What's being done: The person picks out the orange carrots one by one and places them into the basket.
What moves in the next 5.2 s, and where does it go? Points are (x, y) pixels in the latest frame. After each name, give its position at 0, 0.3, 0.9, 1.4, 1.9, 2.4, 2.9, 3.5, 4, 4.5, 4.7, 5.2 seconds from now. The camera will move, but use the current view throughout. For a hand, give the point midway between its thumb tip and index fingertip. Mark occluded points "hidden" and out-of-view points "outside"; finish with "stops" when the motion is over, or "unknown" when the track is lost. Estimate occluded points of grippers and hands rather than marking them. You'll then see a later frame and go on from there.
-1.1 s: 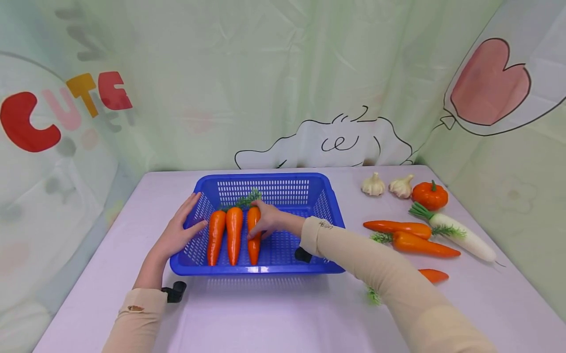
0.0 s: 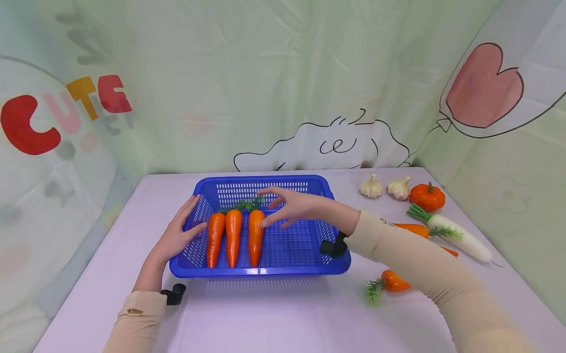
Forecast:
orange carrot with green top: (403, 282) (403, 282) (403, 282) (403, 282) (403, 282) (403, 282) (403, 282) (410, 280) (407, 278) (405, 265) (403, 259) (399, 243)
right hand: (273, 208) (285, 208) (327, 210) (368, 215) (395, 220) (415, 233) (421, 246) (418, 266) (415, 270) (415, 258) (415, 249) (412, 228)

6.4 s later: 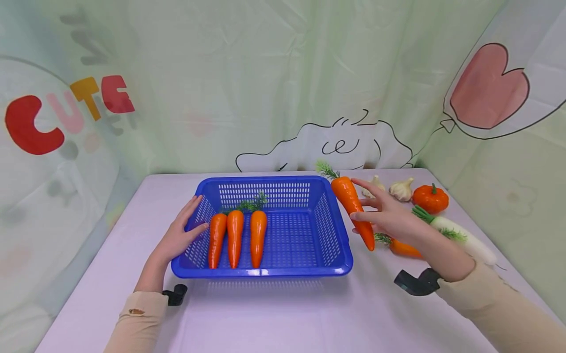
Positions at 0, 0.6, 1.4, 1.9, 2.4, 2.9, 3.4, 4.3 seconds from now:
orange carrot with green top: (354, 210) (328, 201) (294, 206) (283, 218) (279, 228) (272, 235) (273, 236) (278, 237)
right hand: (365, 195) (340, 187) (303, 193) (291, 206) (289, 216) (286, 221) (283, 214) (314, 199)

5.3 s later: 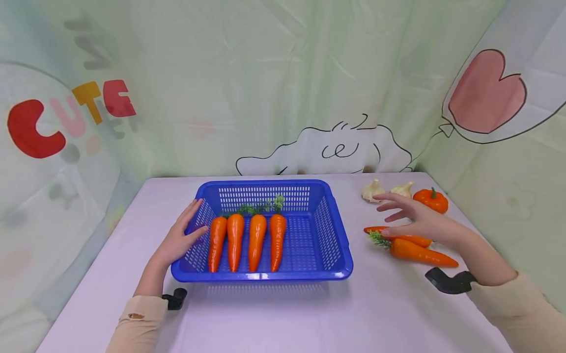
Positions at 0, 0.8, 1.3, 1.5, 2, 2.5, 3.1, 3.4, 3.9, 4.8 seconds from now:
orange carrot with green top: (420, 253) (420, 253) (420, 253) (421, 253) (421, 263) (413, 267) (399, 252) (384, 241) (357, 226) (314, 222)
right hand: (391, 213) (425, 235) (425, 246) (423, 248) (419, 254) (413, 253) (405, 230) (392, 218) (364, 204) (323, 203)

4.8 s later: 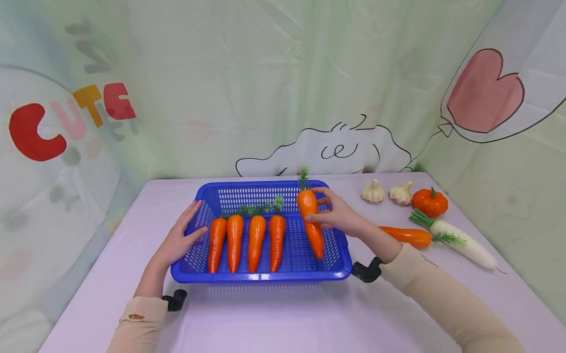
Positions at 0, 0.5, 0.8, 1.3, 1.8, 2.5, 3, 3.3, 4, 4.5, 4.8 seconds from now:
orange carrot with green top: (312, 223) (298, 231) (298, 237) (290, 241) (286, 241) (291, 242) stops
right hand: (322, 204) (308, 212) (307, 219) (306, 227) (301, 230) (316, 204) (341, 203) (367, 205) (418, 211) (432, 223) (431, 226)

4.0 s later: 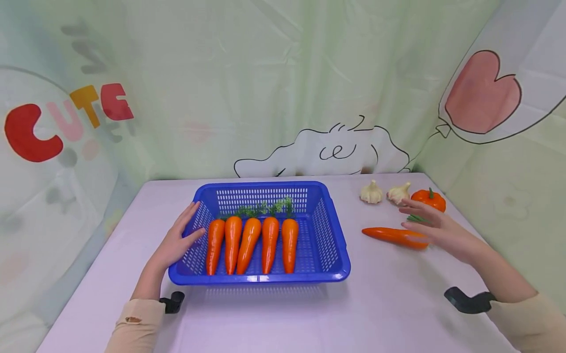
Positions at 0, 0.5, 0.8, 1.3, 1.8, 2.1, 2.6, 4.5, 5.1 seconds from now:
orange carrot with green top: (399, 236) (399, 236) (399, 236) (396, 233) (391, 236) (390, 238) (389, 238) (388, 222) (358, 216)
right hand: (416, 212) (430, 224) (429, 226) (424, 222) (409, 225) (406, 227) (401, 222) (396, 201) (368, 193)

